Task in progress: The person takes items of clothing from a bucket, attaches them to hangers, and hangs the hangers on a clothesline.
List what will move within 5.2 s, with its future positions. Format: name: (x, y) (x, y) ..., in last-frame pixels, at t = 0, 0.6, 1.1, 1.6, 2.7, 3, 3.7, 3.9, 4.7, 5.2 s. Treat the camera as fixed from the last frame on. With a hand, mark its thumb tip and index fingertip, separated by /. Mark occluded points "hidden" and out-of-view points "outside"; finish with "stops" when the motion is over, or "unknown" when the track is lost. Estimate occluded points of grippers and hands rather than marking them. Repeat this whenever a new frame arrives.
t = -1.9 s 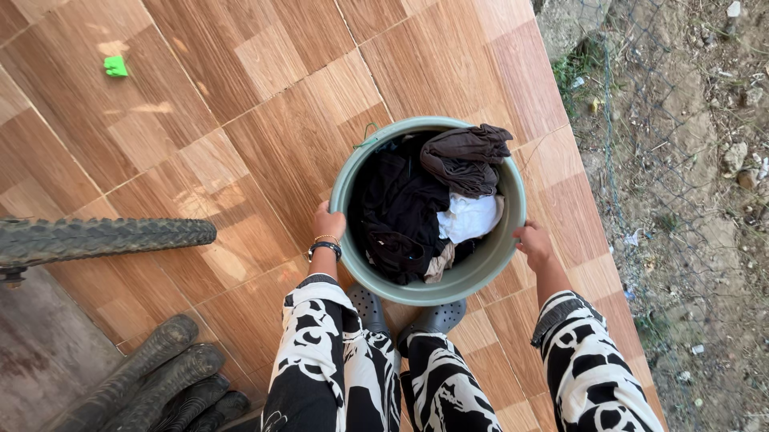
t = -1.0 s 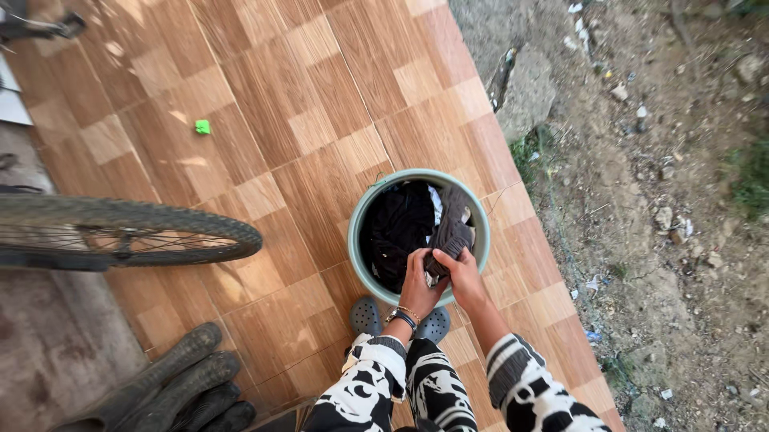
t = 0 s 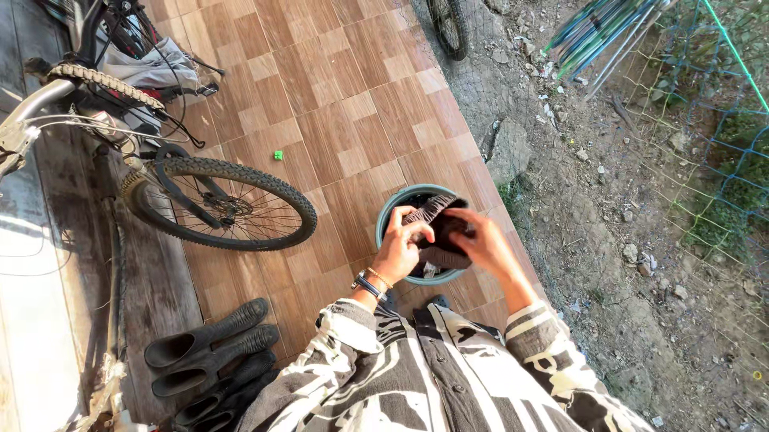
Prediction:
brown shorts: (440, 232) (460, 206) (444, 258) (440, 211) (433, 214) (428, 224) (447, 189) (451, 185) (451, 188) (450, 182)
white plastic hanger: hidden hidden hidden hidden hidden hidden (634, 4) (633, 16) (654, 51) (639, 48)
left hand: (408, 242)/(428, 229) (424, 229)/(451, 213) (449, 239)/(429, 207) (444, 205)/(442, 198) (388, 197)/(405, 186) (407, 202)/(422, 183) (419, 183)/(432, 156) (423, 182)/(436, 153) (426, 176)/(440, 147) (424, 175)/(438, 146)
right hand: (452, 240)/(446, 211) (513, 234)/(503, 204) (482, 231)/(468, 210) (454, 223)/(448, 211) (484, 220)/(481, 210) (553, 153)/(555, 136) (592, 51)/(602, 27) (602, 53)/(612, 35) (637, 105)/(655, 75) (615, 103)/(628, 74)

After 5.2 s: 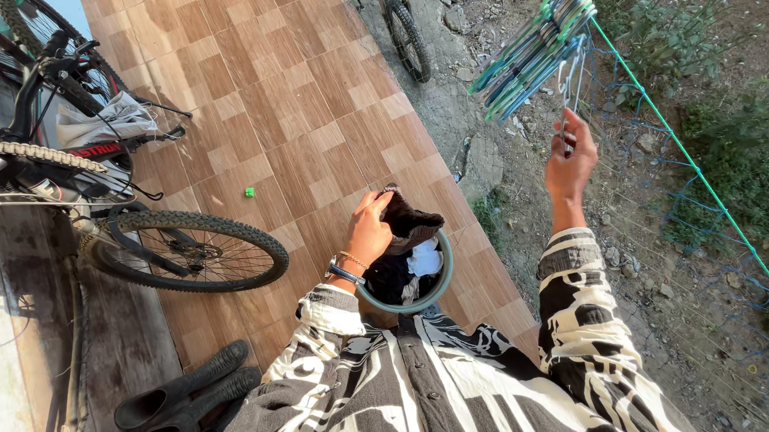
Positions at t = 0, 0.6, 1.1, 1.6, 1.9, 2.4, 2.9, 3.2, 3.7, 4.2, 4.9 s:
brown shorts: (410, 222) (417, 218) (416, 243) (396, 240) (394, 238) (421, 237) (428, 187) (438, 195) (455, 201) (467, 230) (407, 226)
white plastic hanger: (572, 86) (530, 177) (452, 188) (411, 209) (414, 214) (431, 200) (485, 131) (504, 142) (533, 158) (463, 190) (384, 178)
left hand: (379, 221)/(390, 191) (388, 219)/(402, 185) (393, 231)/(407, 193) (342, 208)/(359, 194) (339, 204)/(346, 181) (386, 218)/(384, 203) (340, 244)/(334, 244) (316, 225)/(312, 220) (328, 231)/(335, 225) (420, 210)/(408, 173) (358, 193)/(352, 179)
right hand: (557, 138)/(564, 111) (536, 212)/(535, 211) (456, 214)/(454, 215) (458, 224)/(451, 223) (465, 233)/(454, 222) (469, 212)/(465, 191) (512, 157)/(516, 165) (525, 168)/(533, 179) (552, 183)/(560, 194) (497, 204)/(505, 203) (500, 207)/(502, 183)

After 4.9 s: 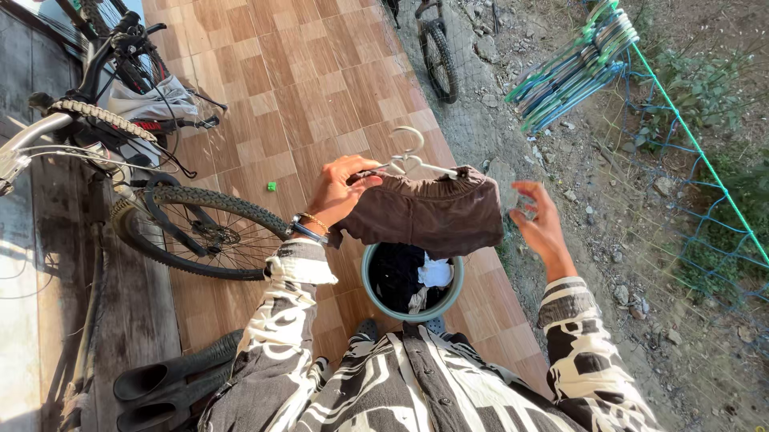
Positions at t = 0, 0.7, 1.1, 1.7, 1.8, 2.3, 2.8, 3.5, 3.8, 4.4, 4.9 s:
brown shorts: (423, 214) (474, 223) (487, 250) (628, 358) (707, 394) outside hidden hidden hidden hidden hidden
white plastic hanger: (407, 164) (467, 186) (513, 225) (730, 342) outside hidden hidden hidden hidden hidden hidden
left hand: (380, 176)/(376, 163) (450, 209)/(458, 173) (512, 208)/(519, 202) (768, 380)/outside outside outside unknown
right hand: (511, 212)/(515, 189) (490, 198)/(489, 196) (573, 233)/(562, 207) outside outside unknown

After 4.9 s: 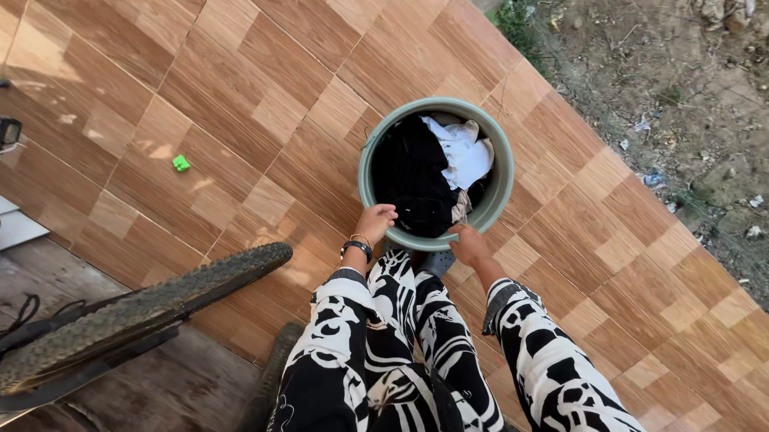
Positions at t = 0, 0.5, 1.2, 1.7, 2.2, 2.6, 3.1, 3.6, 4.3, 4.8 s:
green plastic bucket: (436, 174) (446, 167) (431, 159) stops
black garment: (411, 174) (411, 174) (473, 197) (472, 171) (471, 171) (473, 202) (466, 208) (485, 214) (468, 214) (509, 253)
left hand: (392, 214)/(395, 209) (398, 227)/(401, 224) (454, 225)/(439, 194) (392, 223)/(397, 224) (383, 232)/(378, 225) (460, 290)/(510, 281) (466, 288)/(468, 281) (506, 281)/(503, 243) (452, 233)/(450, 231) (505, 279)/(525, 269)
right hand: (453, 244)/(451, 232) (432, 220)/(438, 213) (542, 225)/(531, 220) (591, 242)/(592, 219) (650, 254)/(666, 253) (583, 278)/(567, 255) (539, 292)/(518, 253) (526, 365)/(508, 344) (541, 374)/(542, 377) (615, 389)/(619, 379)

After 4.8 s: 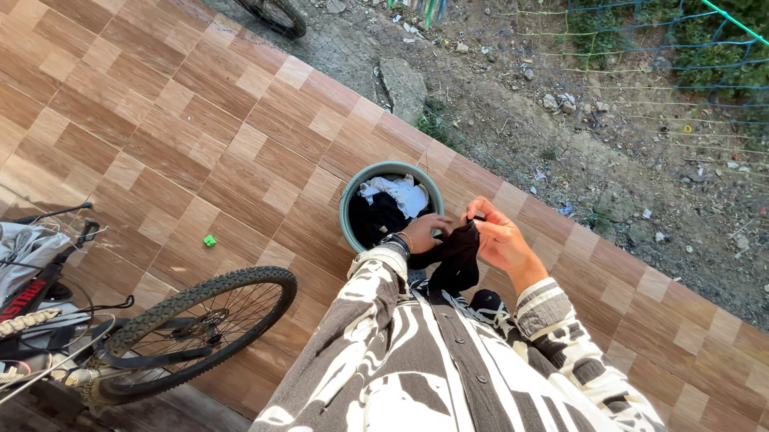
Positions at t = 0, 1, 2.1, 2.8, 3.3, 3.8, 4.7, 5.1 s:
black garment: (454, 256) (428, 183) (376, 191) (379, 189) (366, 179) (361, 175) (386, 200) (379, 209)
blue plastic hanger: hidden hidden outside outside (509, 11) (430, 227) (419, 230) (426, 233)
left hand: (438, 242)/(448, 229) (386, 146)/(387, 164) (388, 184)/(388, 182) (367, 180)/(370, 179) (353, 160)/(363, 156) (361, 160)/(371, 155) (417, 218)/(412, 203) (417, 217)/(410, 212)
right hand: (476, 221)/(475, 213) (499, 202)/(496, 203) outside outside (522, 32)/(517, 42) (479, 217)/(471, 211) (451, 212)/(439, 205) (452, 219)/(439, 206)

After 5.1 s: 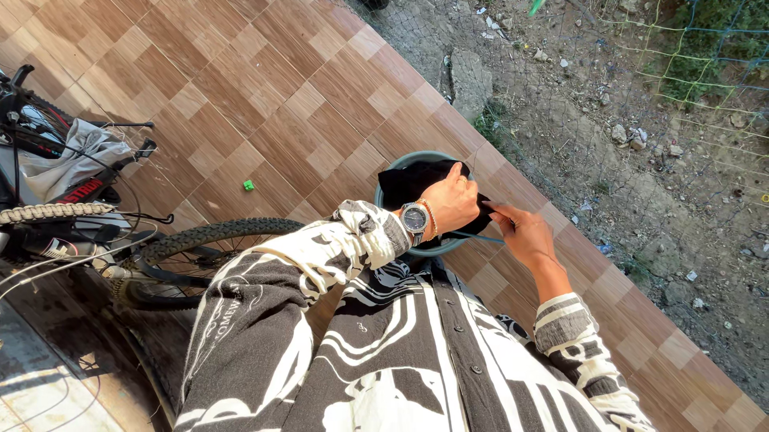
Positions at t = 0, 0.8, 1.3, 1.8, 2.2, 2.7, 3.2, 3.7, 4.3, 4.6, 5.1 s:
black garment: (427, 192) (423, 186) (463, 200) (467, 193) (480, 198) (466, 194) (432, 200) (441, 186) (420, 191) (454, 180) (470, 189)
blue plastic hanger: (469, 228) (462, 232) (476, 238) (486, 240) (502, 227) (486, 223) (470, 239) (464, 238) (476, 212) (475, 216) (482, 216)
left hand: (463, 209)/(457, 203) (453, 225)/(460, 207) (472, 211)/(478, 203) (460, 204)/(458, 197) (460, 208)/(472, 203) (455, 195)/(465, 162) (428, 173)/(430, 162) (439, 165)/(439, 148) (449, 195)/(444, 188) (444, 192)/(448, 182) (449, 196)/(460, 189)
right hand: (500, 221)/(489, 204) (493, 224)/(488, 202) (501, 230)/(499, 213) (547, 231)/(535, 228) (558, 226)/(546, 222) (545, 227)/(535, 218) (515, 232)/(505, 226) (493, 235)/(485, 232) (511, 212)/(501, 210) (514, 213)/(504, 212) (528, 209)/(519, 203)

